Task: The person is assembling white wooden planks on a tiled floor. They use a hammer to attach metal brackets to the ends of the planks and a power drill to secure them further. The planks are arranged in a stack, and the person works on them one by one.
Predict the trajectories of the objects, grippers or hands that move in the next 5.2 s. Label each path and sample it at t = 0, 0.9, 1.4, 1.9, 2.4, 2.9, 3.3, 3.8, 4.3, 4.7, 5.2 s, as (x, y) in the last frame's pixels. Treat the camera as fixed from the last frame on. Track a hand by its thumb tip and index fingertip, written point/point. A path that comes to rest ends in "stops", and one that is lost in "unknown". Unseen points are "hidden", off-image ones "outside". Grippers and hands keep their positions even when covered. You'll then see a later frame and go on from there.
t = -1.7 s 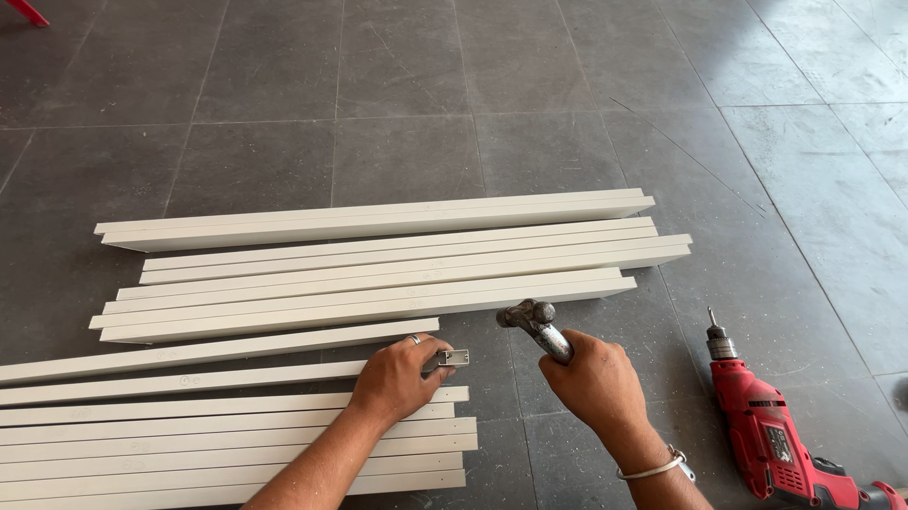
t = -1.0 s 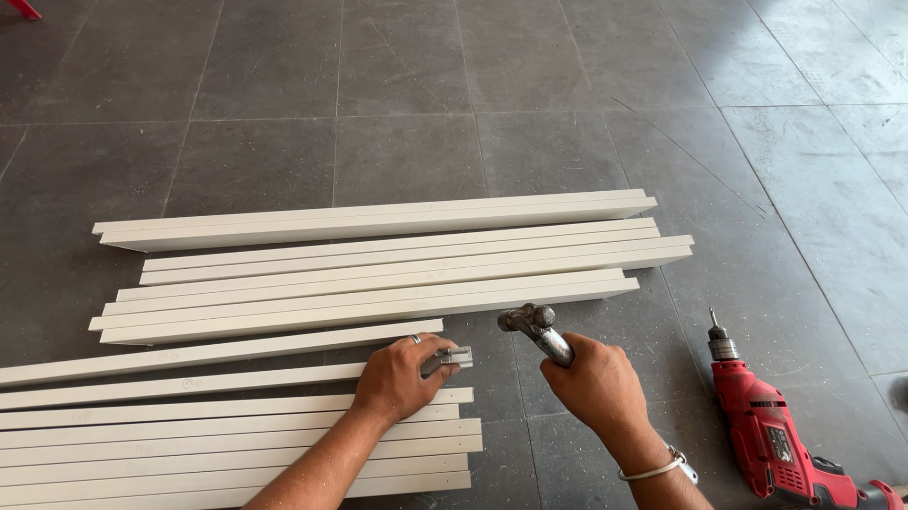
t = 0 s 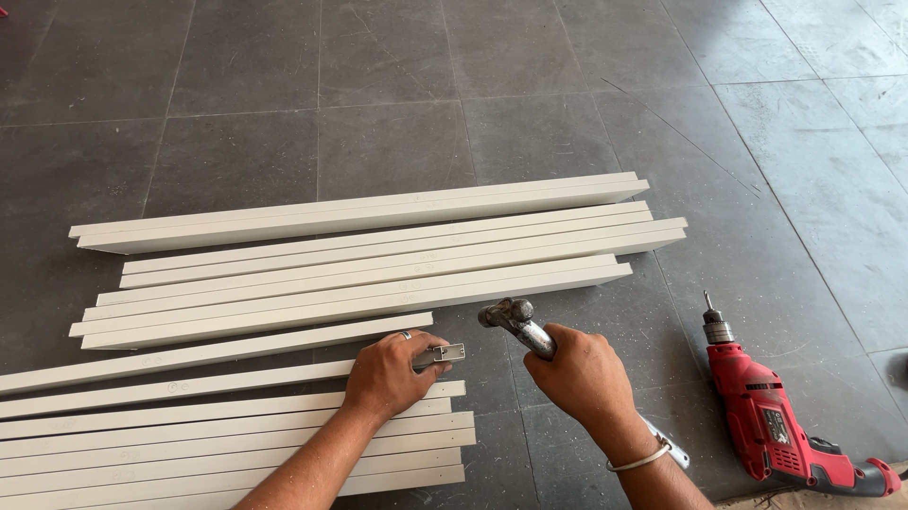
ball-peen hammer: (543, 344) (546, 336) (541, 344) (540, 340) (543, 342) (544, 340) (542, 343) (541, 345) (533, 344) (492, 342) (576, 341)
small metal bracket: (447, 353) (445, 352) (440, 348) (412, 323) (447, 336) stops
white plank: (203, 351) (203, 351) (203, 351) (191, 354) (209, 361) (216, 363) (216, 363) (213, 362) (215, 362) (218, 363) (223, 360)
left hand: (447, 369)/(441, 348) (459, 364)/(450, 344) (445, 355)/(434, 339) (415, 335)/(404, 321) (445, 346)/(441, 331) (452, 348)/(445, 327) (446, 353)/(443, 332) (447, 353)/(443, 334) (451, 352)/(447, 333) (458, 353)/(453, 333) (461, 337)/(454, 320)
right hand: (539, 356)/(544, 364) (543, 348)/(553, 359) (543, 354)/(549, 360) (540, 350)/(544, 356) (540, 351)/(542, 354) (540, 351)/(545, 357) (536, 354)/(543, 360) (536, 356)/(541, 362) (510, 350)/(532, 358) (488, 355)/(503, 332) (559, 338)/(580, 337)

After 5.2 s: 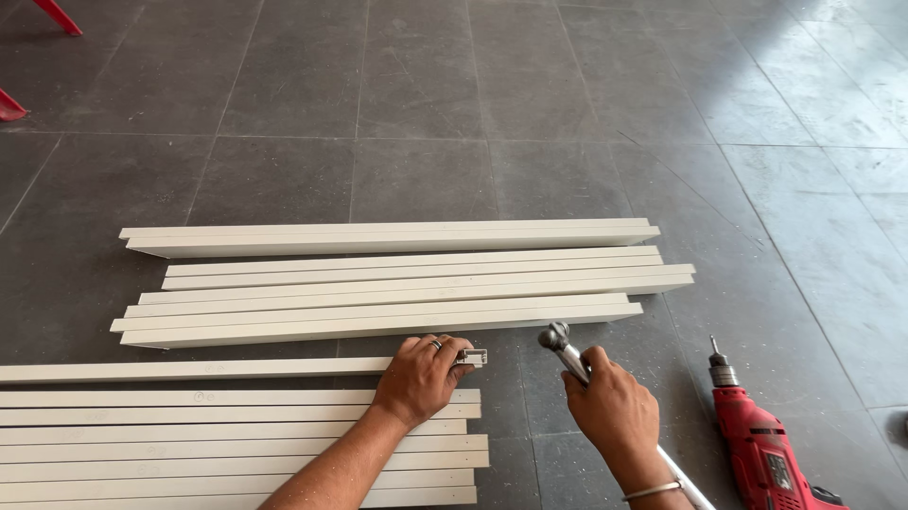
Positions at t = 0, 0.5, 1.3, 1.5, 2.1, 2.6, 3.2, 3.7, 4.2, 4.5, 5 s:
ball-peen hammer: (585, 375) (599, 397) (625, 428) stops
small metal bracket: (472, 357) (579, 419) (582, 447) stops
white plank: (238, 368) (221, 355) (255, 370) (246, 374) (217, 372) stops
white plank: (233, 397) (233, 397) (237, 390) (229, 392) (216, 384) stops
pair of white planks: (227, 494) (227, 494) (227, 494) (227, 494) (227, 494) (201, 443) (194, 464) (213, 404) (229, 477) (219, 472) outside
pair of white planks: (230, 458) (230, 458) (230, 458) (230, 458) (230, 458) (230, 458) (230, 458) (230, 458) (230, 458) (230, 458) (232, 424)
left hand: (471, 364)/(465, 346) (564, 412)/(563, 387) (361, 406)/(339, 346) (317, 487)/(354, 355) (351, 447)/(356, 335) (362, 392)/(321, 375) (219, 374)/(222, 394) (274, 376)/(293, 288) (227, 449)/(267, 416) (218, 460)/(221, 441) (178, 376)/(118, 413)
right hand: (566, 373)/(586, 373) (585, 405)/(607, 396) (357, 488)/(358, 394) (366, 490)/(369, 405) (429, 419)/(447, 367) (483, 387)/(489, 388) (466, 399)/(471, 400) (624, 347)/(558, 322) (563, 386)/(547, 394) (523, 392)/(529, 395) (521, 371)/(524, 365)

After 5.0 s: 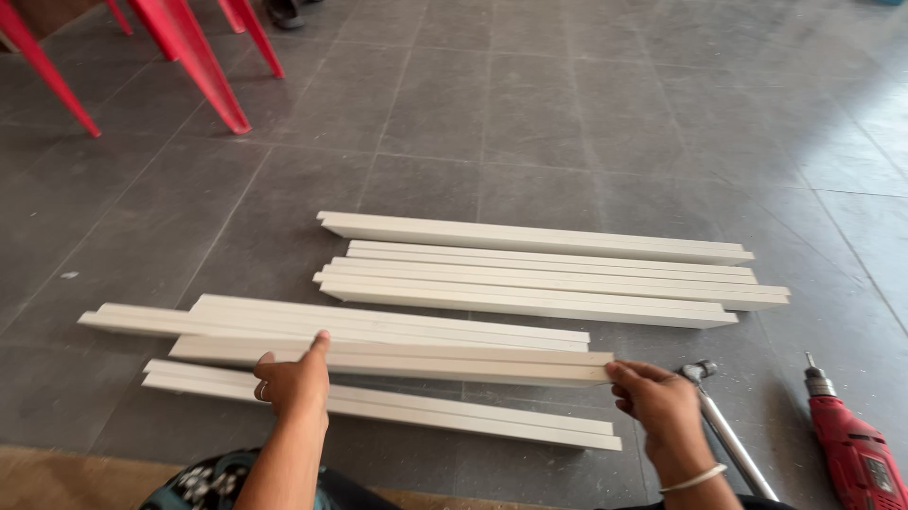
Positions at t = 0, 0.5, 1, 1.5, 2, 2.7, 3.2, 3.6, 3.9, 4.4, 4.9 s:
pair of white planks: (390, 361) (359, 344) (453, 187) (419, 345) (388, 369) (381, 384) (388, 380) stops
pair of long white planks: (326, 336) (326, 336) (326, 336) (326, 336) (326, 336) (326, 336) (343, 339) (350, 333) (280, 308) (466, 189) (492, 328)
left hand: (333, 331)/(282, 356) (331, 311)/(341, 316) (447, 238)/(444, 177) (400, 364)/(436, 329) (386, 393)/(422, 361) (415, 391)/(418, 367) (395, 348)/(379, 337) (323, 319)/(328, 339) (309, 293)/(285, 310) (455, 225)/(472, 141) (402, 347)/(442, 315)
right hand: (612, 371)/(613, 369) (600, 373)/(595, 370) (663, 336)/(650, 321) (635, 374)/(636, 326) (593, 414)/(591, 384) (588, 376)/(593, 370) (576, 370)/(582, 365) (598, 360)/(602, 356) (582, 364)/(586, 355) (716, 307)/(703, 281) (743, 342)/(742, 327)

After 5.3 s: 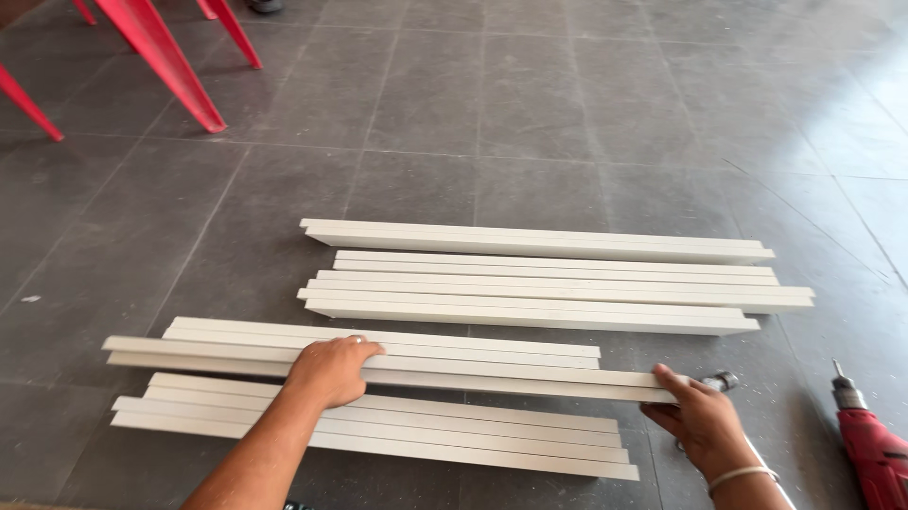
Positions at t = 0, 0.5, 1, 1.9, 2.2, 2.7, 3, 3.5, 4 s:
white plank: (383, 337) (383, 337) (359, 332) (443, 327) (370, 358) (372, 366) (375, 365) (354, 358) (354, 354)
white plank: (380, 347) (380, 347) (354, 343) (450, 317) (382, 344) (382, 353) (382, 353) (359, 347) (360, 344)
pair of white planks: (366, 441) (366, 441) (366, 441) (366, 441) (366, 441) (366, 441) (383, 431) (361, 425) (347, 419)
pair of white planks: (377, 414) (377, 414) (377, 414) (377, 414) (377, 414) (377, 414) (385, 404) (363, 399) (351, 392)
pair of long white planks: (397, 370) (337, 377) (339, 381) (339, 381) (339, 381) (339, 381) (351, 381) (336, 377) (321, 369)
left hand: (342, 378)/(382, 350) (368, 391)/(391, 366) (356, 328)/(356, 352) (447, 337)/(484, 302) (385, 369)/(420, 346) (415, 377)/(420, 353) (467, 418)/(452, 358) (440, 381)/(425, 342) (456, 380)/(437, 339)
right hand: (660, 368)/(654, 380) (619, 379)/(631, 379) (536, 361)/(530, 324) (836, 367)/(776, 335) (614, 368)/(612, 359) (576, 395)/(592, 354) (516, 489)/(504, 387) (478, 466)/(484, 368) (585, 374)/(593, 346)

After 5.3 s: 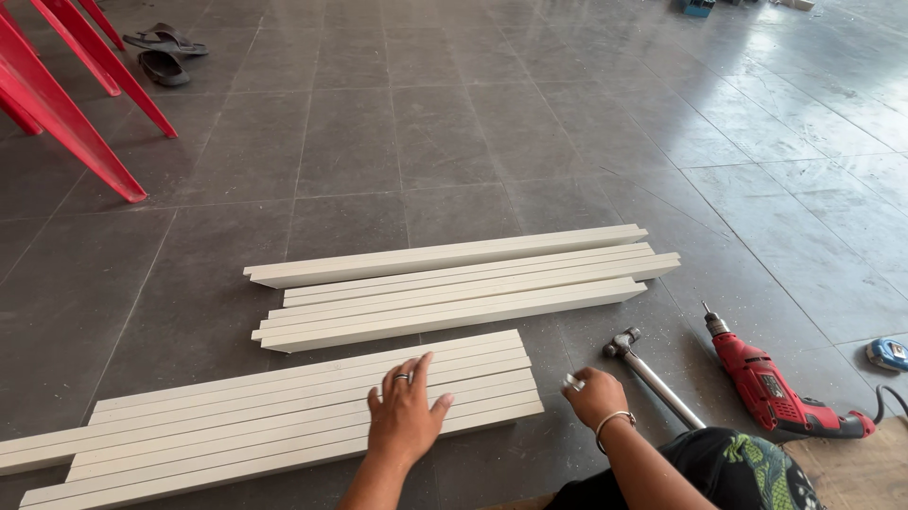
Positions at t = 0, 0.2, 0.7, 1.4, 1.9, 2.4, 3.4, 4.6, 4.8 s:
ball-peen hammer: (654, 381) (654, 381) (654, 381) (654, 381) (654, 381) (654, 381) (662, 400) (611, 380) (607, 398)
small metal bracket: (573, 382) (530, 397) (480, 409) (521, 421) (523, 429) (524, 428) (523, 430) (530, 427) (532, 427)
pair of white planks: (292, 452) (292, 452) (292, 452) (291, 473) (292, 475) (292, 475) (303, 475) stops
left hand: (451, 396)/(424, 355) (493, 422)/(479, 371) (480, 423)/(475, 401) (518, 445)/(508, 422) (513, 457)/(506, 434) (514, 455)/(506, 434) (514, 461)/(504, 439) (523, 454)/(516, 437) (524, 454)/(516, 433)
right hand: (562, 387)/(574, 375) (521, 404)/(531, 391) (541, 395)/(545, 398) (529, 430)/(525, 437) (529, 429)/(526, 437) (545, 460)/(532, 458) (610, 368)/(614, 357) (563, 406)/(582, 410) (560, 426)/(576, 426)

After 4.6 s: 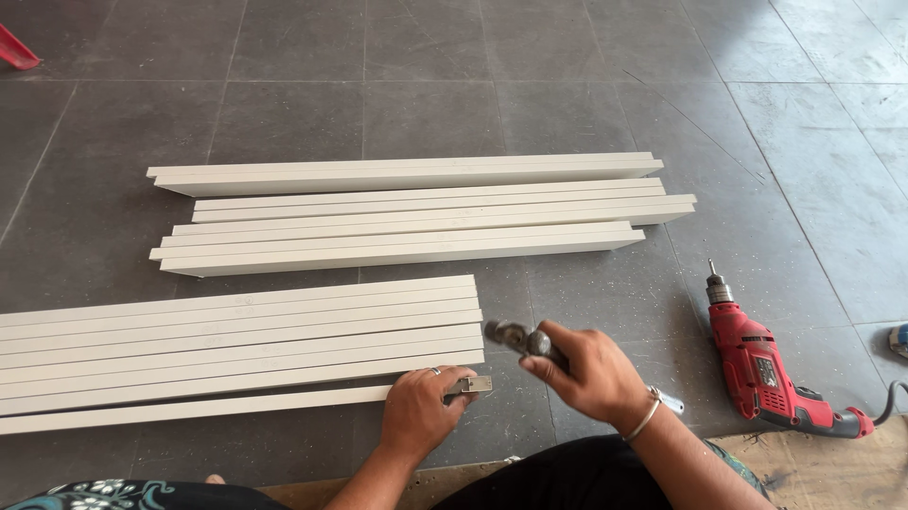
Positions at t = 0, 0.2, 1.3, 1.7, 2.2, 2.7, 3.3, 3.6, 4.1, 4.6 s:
ball-peen hammer: (567, 357) (557, 381) (560, 317) (553, 317) (549, 318) (549, 318) (547, 320) (546, 325) (545, 384) (535, 334)
right hand: (520, 361)/(543, 362) (511, 384)/(533, 380) (530, 308)/(552, 333) (518, 312)/(541, 336) (511, 313)/(536, 337) (510, 314)/(533, 336) (508, 316)/(530, 336) (504, 324)/(528, 341) (482, 386)/(514, 386) (500, 346)/(525, 345)

